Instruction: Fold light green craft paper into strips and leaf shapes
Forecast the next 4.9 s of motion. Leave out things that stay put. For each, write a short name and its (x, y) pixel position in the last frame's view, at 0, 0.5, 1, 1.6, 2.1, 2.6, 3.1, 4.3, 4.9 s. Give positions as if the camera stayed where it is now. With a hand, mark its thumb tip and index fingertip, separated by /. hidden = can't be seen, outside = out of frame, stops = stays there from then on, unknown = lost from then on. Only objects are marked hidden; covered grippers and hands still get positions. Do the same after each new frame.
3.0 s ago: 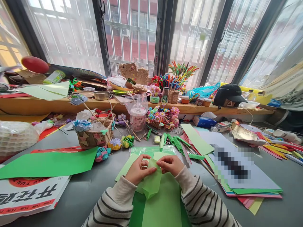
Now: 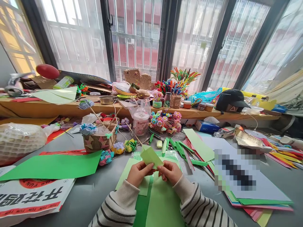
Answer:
small light green folded paper: (151, 158) (153, 160) (156, 157) (157, 157) (155, 155) (153, 157) (153, 158) (158, 163) (162, 159)
left hand: (155, 165)/(154, 164) (157, 166)/(153, 159) (157, 166)/(149, 156) (159, 171)/(151, 157) (159, 169)/(150, 157) (160, 171)/(151, 160) (160, 172)/(152, 159) (164, 179)/(157, 163) (161, 173)/(154, 160)
right hand: (157, 166)/(160, 172) (165, 168)/(158, 166) (161, 170)/(159, 169) (160, 166)/(160, 168) (159, 168)/(162, 157) (158, 167)/(159, 169) (158, 166)/(160, 169) (156, 171)/(158, 174) (159, 164)/(161, 169)

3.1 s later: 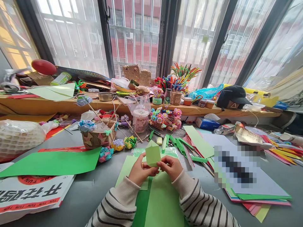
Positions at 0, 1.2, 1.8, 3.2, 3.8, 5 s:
small light green folded paper: (153, 154) (157, 159) (162, 156) (158, 156) (155, 157) (160, 159)
left hand: (160, 168)/(151, 155) (164, 175)/(157, 159) (161, 169)/(154, 156) (160, 172)/(155, 159) (160, 172)/(155, 155) (157, 167)/(159, 163)
right hand: (158, 163)/(159, 165) (155, 167)/(157, 170) (158, 160)/(160, 165) (157, 164)/(162, 172) (165, 156)/(165, 163) (169, 152)/(170, 152)

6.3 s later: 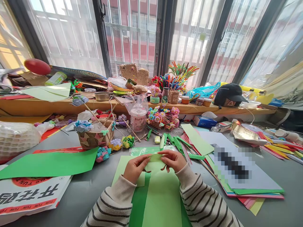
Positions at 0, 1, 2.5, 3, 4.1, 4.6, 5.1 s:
left hand: (152, 159)/(153, 155) (153, 161)/(155, 160) stops
right hand: (162, 159)/(158, 155) (159, 158)/(156, 160) (158, 161)/(157, 163) stops

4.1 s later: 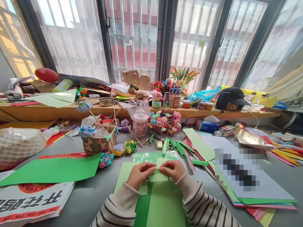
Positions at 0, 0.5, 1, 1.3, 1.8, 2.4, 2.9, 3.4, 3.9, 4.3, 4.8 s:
right hand: (160, 168)/(159, 170) (161, 167)/(161, 168) (161, 167)/(161, 168) (161, 167)/(160, 169) (161, 167)/(161, 169) (160, 168)/(159, 169) (164, 163)/(164, 166) (163, 164)/(163, 166) (164, 163)/(164, 166) (163, 165)/(162, 167) (164, 163)/(163, 165)

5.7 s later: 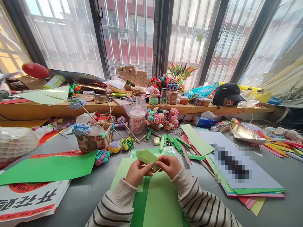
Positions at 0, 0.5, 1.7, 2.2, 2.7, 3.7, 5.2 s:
small light green folded paper: (147, 157) (153, 162) (152, 165) (154, 165) (154, 164) (154, 164) (151, 163)
right hand: (155, 163)/(155, 164) (160, 159)/(161, 161) (159, 161)/(155, 161) (160, 161)/(156, 159) (160, 159)/(157, 158) (159, 159)/(155, 160) (158, 161)/(155, 160)

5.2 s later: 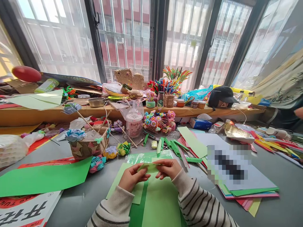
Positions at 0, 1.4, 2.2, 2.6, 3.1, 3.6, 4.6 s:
right hand: (157, 166)/(153, 164) (157, 166)/(155, 169) (155, 166)/(155, 168) (155, 166)/(155, 168) (154, 166)/(154, 169) (154, 167)/(155, 170) (155, 165)/(155, 167)

